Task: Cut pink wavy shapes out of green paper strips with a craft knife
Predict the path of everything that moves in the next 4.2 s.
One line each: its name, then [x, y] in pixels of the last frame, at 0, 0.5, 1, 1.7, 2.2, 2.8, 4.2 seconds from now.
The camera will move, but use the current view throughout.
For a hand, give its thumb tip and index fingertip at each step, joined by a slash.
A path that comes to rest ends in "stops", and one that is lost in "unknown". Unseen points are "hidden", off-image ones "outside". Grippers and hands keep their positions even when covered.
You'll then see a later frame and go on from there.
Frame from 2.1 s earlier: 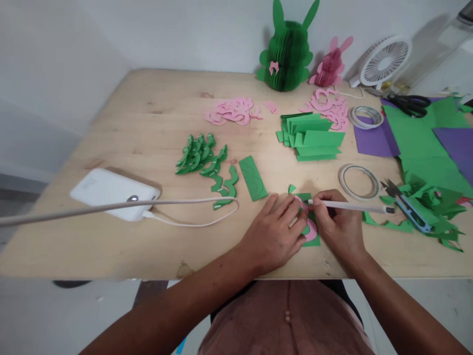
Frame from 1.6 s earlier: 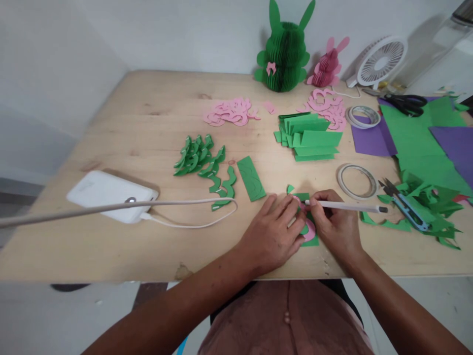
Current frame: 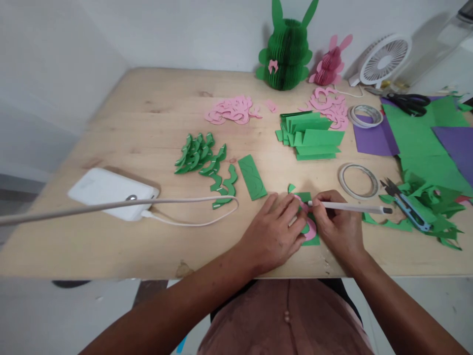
white pen: [350, 207] [351, 207] [352, 207] [350, 205] [353, 214] stops

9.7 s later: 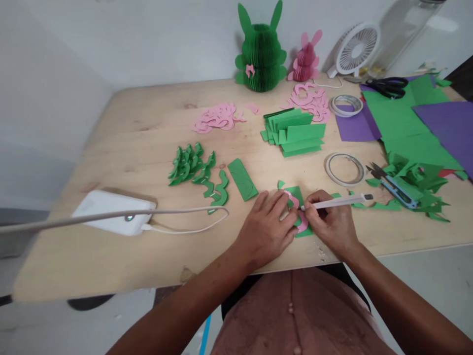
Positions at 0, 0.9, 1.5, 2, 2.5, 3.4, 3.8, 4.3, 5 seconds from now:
white pen: [337, 202] [340, 201] [338, 202] [340, 202] [339, 202] [340, 202] [340, 203] [340, 208] [342, 211]

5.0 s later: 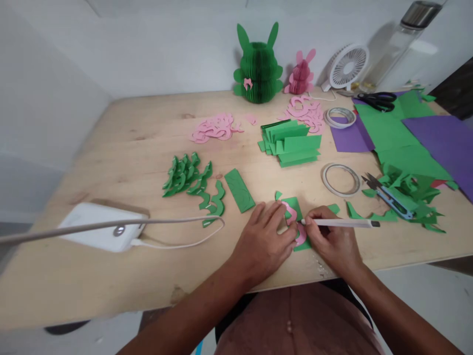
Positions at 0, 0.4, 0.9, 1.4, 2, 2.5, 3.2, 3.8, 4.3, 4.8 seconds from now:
white pen: [341, 223] [342, 223] [342, 223] [342, 226] [343, 228] [344, 228] [348, 227] [347, 243] [348, 241] [349, 229]
right hand: [308, 219]/[307, 225] [308, 220]/[307, 226] [308, 220]/[308, 226] [309, 221]/[307, 228] [309, 222]/[308, 228] [310, 222]/[309, 228] [313, 221]/[311, 228] [311, 229]/[308, 226] [312, 228]/[309, 225] [311, 223]/[311, 227]

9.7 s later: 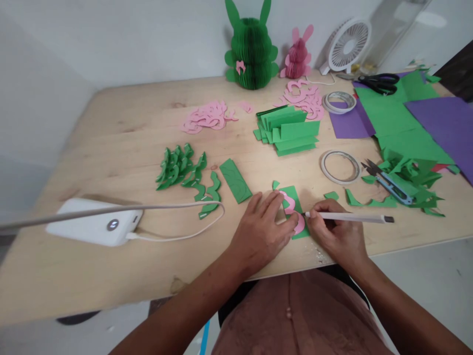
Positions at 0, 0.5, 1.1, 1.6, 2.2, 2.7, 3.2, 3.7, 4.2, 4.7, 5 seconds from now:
white pen: [349, 217] [350, 216] [353, 244] [342, 259] [357, 238] [353, 226] stops
right hand: [313, 212]/[313, 219] [314, 213]/[314, 219] [314, 227]/[307, 219] [311, 232]/[303, 220] [317, 226]/[311, 220] [313, 219]/[312, 220] [312, 218]/[311, 219] [312, 219]/[312, 220] [312, 218]/[311, 219] [310, 217]/[310, 218] [313, 219]/[312, 221]

